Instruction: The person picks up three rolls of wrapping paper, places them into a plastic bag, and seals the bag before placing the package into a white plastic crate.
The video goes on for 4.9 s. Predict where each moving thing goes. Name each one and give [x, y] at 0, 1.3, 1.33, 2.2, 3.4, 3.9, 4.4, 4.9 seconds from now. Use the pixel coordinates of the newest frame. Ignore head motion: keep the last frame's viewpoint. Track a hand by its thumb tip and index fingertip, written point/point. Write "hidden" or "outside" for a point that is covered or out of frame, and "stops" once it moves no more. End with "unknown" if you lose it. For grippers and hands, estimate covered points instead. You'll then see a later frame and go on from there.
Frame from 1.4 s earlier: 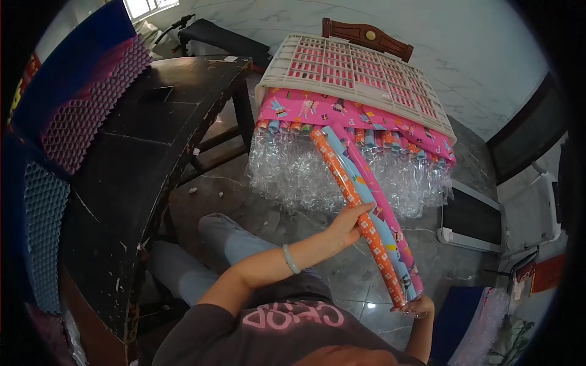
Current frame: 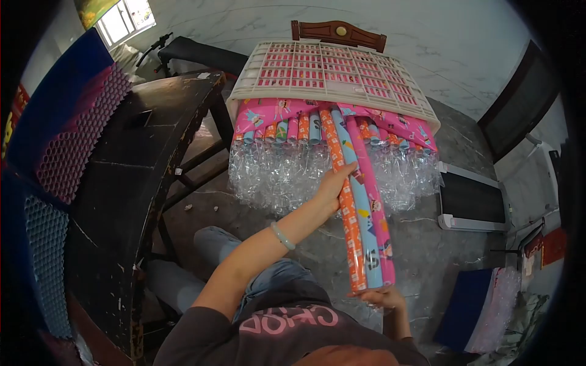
bagged bundle of three wrapping paper rolls: [360, 195] [340, 119] [340, 120] hidden hidden hidden hidden hidden
left hand: [356, 166]/[358, 169] [345, 135]/[344, 123] [345, 136]/[345, 123] [217, 263]/[223, 257] [126, 364]/[118, 360] [102, 338]/[90, 336] [115, 329]/[94, 326] [116, 333]/[100, 331]
right hand: [358, 302]/[353, 295] [342, 141]/[341, 146] [342, 141]/[341, 146] [318, 197]/[316, 201] [112, 341]/[89, 322] [104, 334]/[97, 328] [109, 315]/[93, 308] [110, 309]/[94, 302]

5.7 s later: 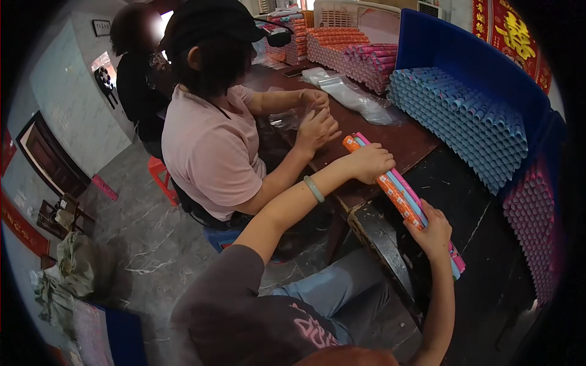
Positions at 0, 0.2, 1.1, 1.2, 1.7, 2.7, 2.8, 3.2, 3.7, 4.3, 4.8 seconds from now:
bundle of orange, blue and pink wrapping paper rolls: [402, 195] [404, 196] [405, 201] [404, 202] [404, 201] [412, 226] [414, 235] [420, 258] [423, 261] [420, 251] [405, 227]
clear plastic sleeve bag: [287, 118] [287, 118] [287, 118] [287, 118] [287, 118] [287, 118] [327, 159] [364, 188] [396, 202] [464, 280] [453, 234]
left hand: [380, 178]/[387, 168] [381, 179]/[388, 169] [381, 180]/[390, 170] [379, 182]/[388, 172] [382, 186]/[387, 172] [370, 205]/[392, 181] [385, 228]/[401, 206] [383, 250]/[414, 220] [405, 270]/[424, 240] [418, 307]/[460, 273] [413, 283]/[437, 255]
right hand: [409, 224]/[424, 201] [410, 225]/[425, 201] [409, 225]/[424, 200] [408, 226]/[423, 203] [408, 227]/[424, 204] [422, 257]/[438, 232] [418, 263]/[435, 237] [423, 289]/[443, 264] [477, 328]/[484, 318] [465, 339]/[471, 323] [450, 307]/[457, 291]

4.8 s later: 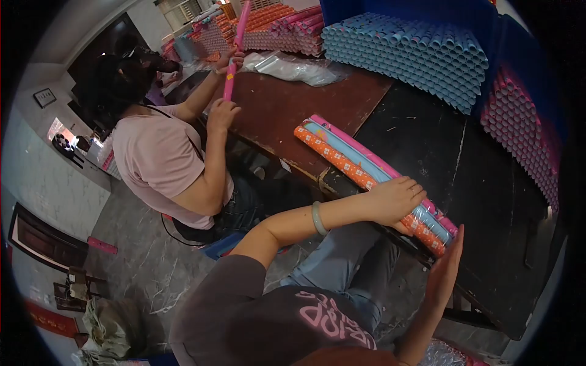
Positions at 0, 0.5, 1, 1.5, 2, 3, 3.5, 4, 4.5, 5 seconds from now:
bundle of orange, blue and pink wrapping paper rolls: [377, 177] [383, 180] [392, 191] [390, 189] [387, 185] [384, 185] [385, 187] [383, 183] [386, 188] [390, 203]
clear plastic sleeve bag: [374, 174] [396, 184] [418, 204] [421, 195] [402, 182] [389, 181] [388, 182] [387, 181] [401, 189] [421, 216]
left hand: [409, 230]/[423, 194] [429, 256]/[452, 217] [404, 226]/[420, 176] [398, 220]/[411, 173] [399, 219]/[409, 174] [397, 223]/[408, 176] [396, 223]/[408, 176] [397, 221]/[408, 176] [398, 222]/[410, 179] [391, 234]/[412, 190]
right hand: [456, 245]/[460, 224] [453, 244]/[473, 226] [499, 285]/[506, 279] [490, 259]/[489, 257] [472, 256]/[468, 250] [469, 237]/[466, 241] [468, 231]/[466, 238] [454, 261]/[455, 263] [466, 256]/[457, 258] [465, 316]/[466, 312]

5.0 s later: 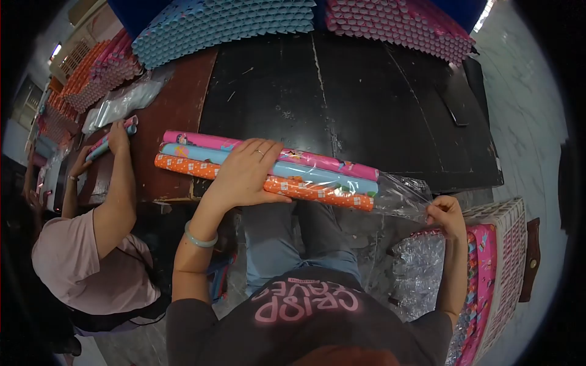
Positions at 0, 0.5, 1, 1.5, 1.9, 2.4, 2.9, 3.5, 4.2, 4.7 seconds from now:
bundle of orange, blue and pink wrapping paper rolls: [267, 170] [270, 172] [271, 185] [271, 188] [294, 205] [408, 311] [427, 327] [442, 349] [473, 299] [475, 287]
clear plastic sleeve bag: [293, 176] [297, 177] [288, 193] [286, 197] [306, 221] [400, 322] [421, 335] [435, 357] [458, 306] [461, 300]
left hand: [289, 199]/[279, 144] [287, 202]/[282, 147] [278, 217]/[286, 161] [256, 254]/[272, 226] [291, 215]/[303, 204] [402, 334]/[403, 332] [429, 335]/[427, 334] [450, 345]/[446, 345] [467, 307]/[478, 297] [471, 301]/[476, 292]
right hand: [428, 211]/[426, 208] [380, 193]/[377, 170] [375, 239]/[363, 242] [364, 263]/[370, 267] [358, 304]/[353, 306] outside outside outside [452, 299]/[449, 296] [461, 294]/[460, 291]

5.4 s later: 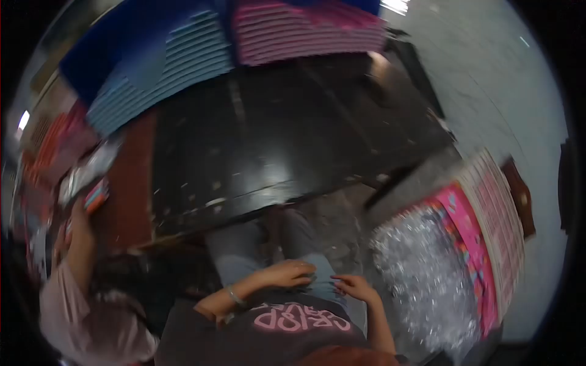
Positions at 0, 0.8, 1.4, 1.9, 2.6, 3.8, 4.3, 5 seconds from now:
bundle of orange, blue and pink wrapping paper rolls: [84, 210] [131, 190] [135, 186] [174, 184] [155, 188] [145, 196] [152, 193] [151, 200]
left hand: [309, 282]/[315, 271] [168, 282]/[168, 276] [167, 200]/[144, 180] [182, 204]/[162, 174] [152, 198]/[143, 179] [142, 208]/[133, 194] [142, 210]/[133, 196] [151, 210]/[139, 196]
right hand: [334, 286]/[330, 279] [155, 187]/[147, 151] [168, 191]/[164, 165] [222, 192]/[217, 161] [210, 190]/[203, 160] [195, 197]/[187, 168] unknown

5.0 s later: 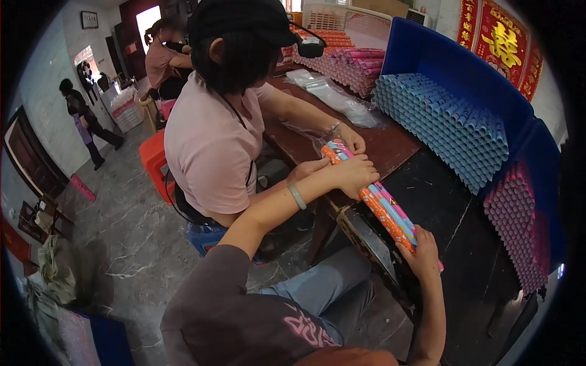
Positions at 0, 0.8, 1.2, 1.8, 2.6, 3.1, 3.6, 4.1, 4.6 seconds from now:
bundle of orange, blue and pink wrapping paper rolls: [380, 199] [412, 244] [421, 253] [414, 243] [411, 251] [395, 222] [404, 244] [411, 248] [401, 244]
clear plastic sleeve bag: [309, 135] [309, 135] [360, 162] [385, 198] [386, 204] [400, 221] [422, 263] [421, 266] [416, 254]
left hand: [363, 197]/[371, 181] [378, 227]/[411, 198] [390, 233]/[411, 216] [405, 270]/[430, 253] [403, 268]/[419, 244] [416, 307]/[435, 290] [417, 316]/[451, 286] [418, 296]/[447, 261] [408, 277]/[426, 245]
right hand: [401, 245]/[418, 226] [428, 296]/[446, 277] [429, 300]/[448, 282] [422, 287]/[441, 269] [458, 320]/[465, 307] [444, 298]/[454, 287] [453, 336]/[467, 336] [464, 345]/[464, 335] [433, 320]/[431, 317]

